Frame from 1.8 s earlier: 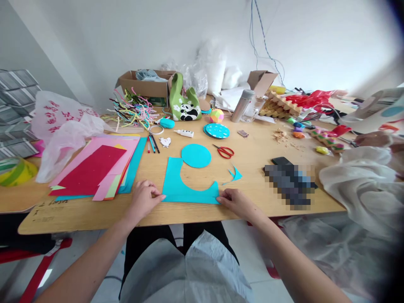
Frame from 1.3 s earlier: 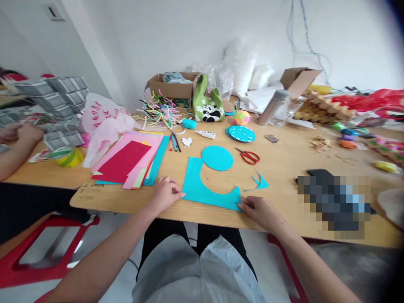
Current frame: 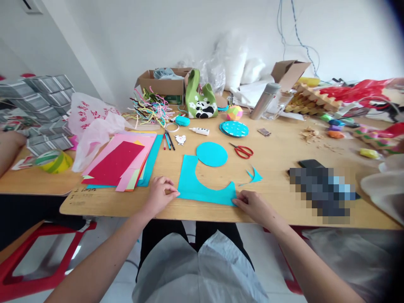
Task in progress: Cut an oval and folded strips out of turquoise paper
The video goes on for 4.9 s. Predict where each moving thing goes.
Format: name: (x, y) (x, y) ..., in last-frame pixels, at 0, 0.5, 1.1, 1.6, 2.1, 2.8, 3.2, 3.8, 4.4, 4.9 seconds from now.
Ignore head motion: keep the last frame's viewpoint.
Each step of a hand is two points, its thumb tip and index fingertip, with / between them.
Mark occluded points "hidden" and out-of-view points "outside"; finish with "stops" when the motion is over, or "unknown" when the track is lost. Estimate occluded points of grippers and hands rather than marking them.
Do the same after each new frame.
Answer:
left hand: (178, 192)/(177, 194) (178, 195)/(177, 196) (178, 193)/(176, 196) (178, 193)/(176, 196) (178, 194)/(175, 196) (177, 196)/(176, 197) (177, 196)/(175, 198) (181, 207)/(187, 207) (202, 221)/(206, 199) (201, 221)/(207, 203)
right hand: (235, 200)/(242, 206) (235, 199)/(242, 206) (235, 198)/(244, 206) (235, 198)/(244, 206) (235, 199)/(243, 205) (234, 199)/(240, 205) (235, 199)/(241, 206) (236, 199)/(241, 207) (237, 200)/(241, 207) (204, 227)/(206, 201)

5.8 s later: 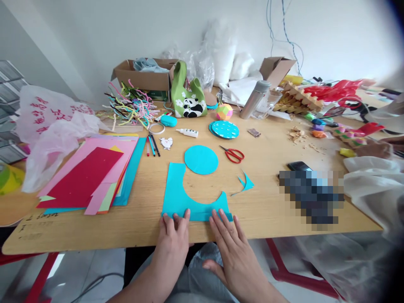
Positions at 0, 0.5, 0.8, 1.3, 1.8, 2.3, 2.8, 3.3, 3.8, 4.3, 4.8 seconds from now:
turquoise paper sheet with curved cutout: (187, 204) (187, 204) (186, 205) (187, 213) (194, 223) (178, 191) (173, 204) (174, 226) stops
left hand: (181, 234)/(189, 215) (170, 243)/(165, 216) (175, 254)/(161, 214) (189, 253)/(186, 227) (191, 234)/(193, 235) (178, 195)/(173, 189) (163, 211)/(163, 212) (152, 258)/(152, 246) (165, 248)/(177, 239) (162, 247)/(172, 242) (141, 241)/(147, 237)
right hand: (204, 259)/(209, 221) (215, 247)/(219, 223) (215, 245)/(218, 222) (227, 246)/(220, 232) (240, 232)/(230, 227) (187, 221)/(182, 214) (199, 230)/(188, 218) (200, 248)/(189, 237) (202, 247)/(197, 237) (202, 244)/(196, 239) (200, 229)/(204, 237)

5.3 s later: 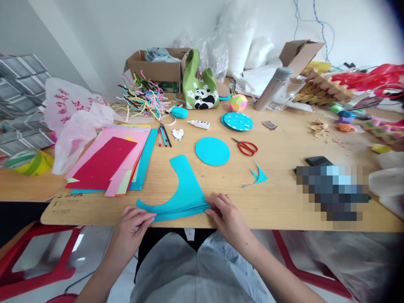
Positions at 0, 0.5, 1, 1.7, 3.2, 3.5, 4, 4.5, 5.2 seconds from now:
left hand: (153, 218)/(157, 217) (150, 218)/(153, 216) (146, 217)/(146, 217) (144, 215)/(140, 214) (139, 214)/(146, 208) (140, 214)/(142, 210) (144, 225)/(146, 228) (145, 214)/(139, 221) (144, 210)/(139, 221)
right hand: (209, 208)/(205, 204) (207, 205)/(206, 212) (206, 203)/(211, 211) (205, 202)/(209, 209) (204, 200)/(209, 206) (204, 207)/(213, 212) (206, 215)/(203, 216) (205, 203)/(212, 211) (199, 202)/(209, 210)

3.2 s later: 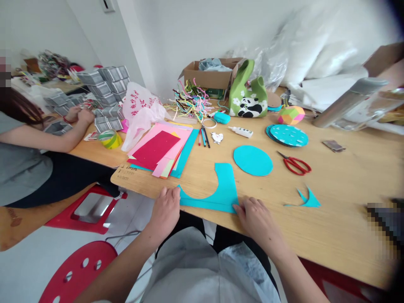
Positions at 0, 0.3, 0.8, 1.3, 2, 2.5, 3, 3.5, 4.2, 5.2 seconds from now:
left hand: (175, 197)/(180, 194) (176, 197)/(178, 194) (180, 206)/(180, 210) (180, 198)/(174, 203) (179, 195)/(174, 203) (181, 195)/(174, 202) (180, 196)/(173, 201) (181, 196)/(174, 202) (180, 196)/(173, 201) (182, 210)/(187, 210)
right hand: (235, 205)/(240, 212) (236, 210)/(245, 218) (238, 218)/(234, 218) (237, 207)/(244, 218) (232, 204)/(241, 216) (232, 203)/(239, 213) (231, 204)/(239, 214) (232, 204)/(240, 215) (236, 207)/(238, 213) (237, 208)/(241, 214)

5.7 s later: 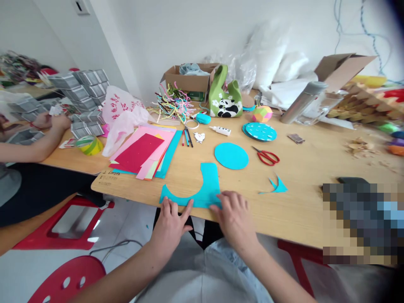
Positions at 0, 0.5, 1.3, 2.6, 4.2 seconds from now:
turquoise paper sheet with curved cutout: (199, 197) (199, 196) (198, 203) (207, 126) (215, 147)
left hand: (186, 226)/(192, 199) (183, 221)/(186, 200) (192, 214)/(195, 198) (203, 133)/(202, 133) (198, 141)/(197, 144)
right hand: (212, 205)/(214, 198) (206, 232)/(212, 204) (218, 222)/(212, 217) (245, 127)/(223, 132) (235, 137)/(234, 147)

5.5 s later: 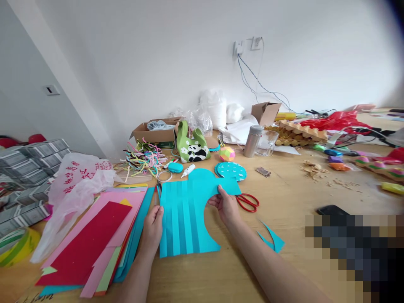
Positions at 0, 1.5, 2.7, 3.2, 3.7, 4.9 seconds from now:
turquoise paper sheet with curved cutout: (191, 214) (189, 227) (190, 231) (194, 229) (197, 268) (182, 201)
left hand: (166, 207)/(164, 215) (166, 205)/(169, 204) (165, 207)/(168, 197) (160, 202)/(170, 199) unknown
right hand: (218, 184)/(217, 195) (215, 184)/(211, 197) (212, 186)/(208, 197) (197, 202)/(207, 208) (189, 234)/(207, 244) (222, 186)/(219, 188)

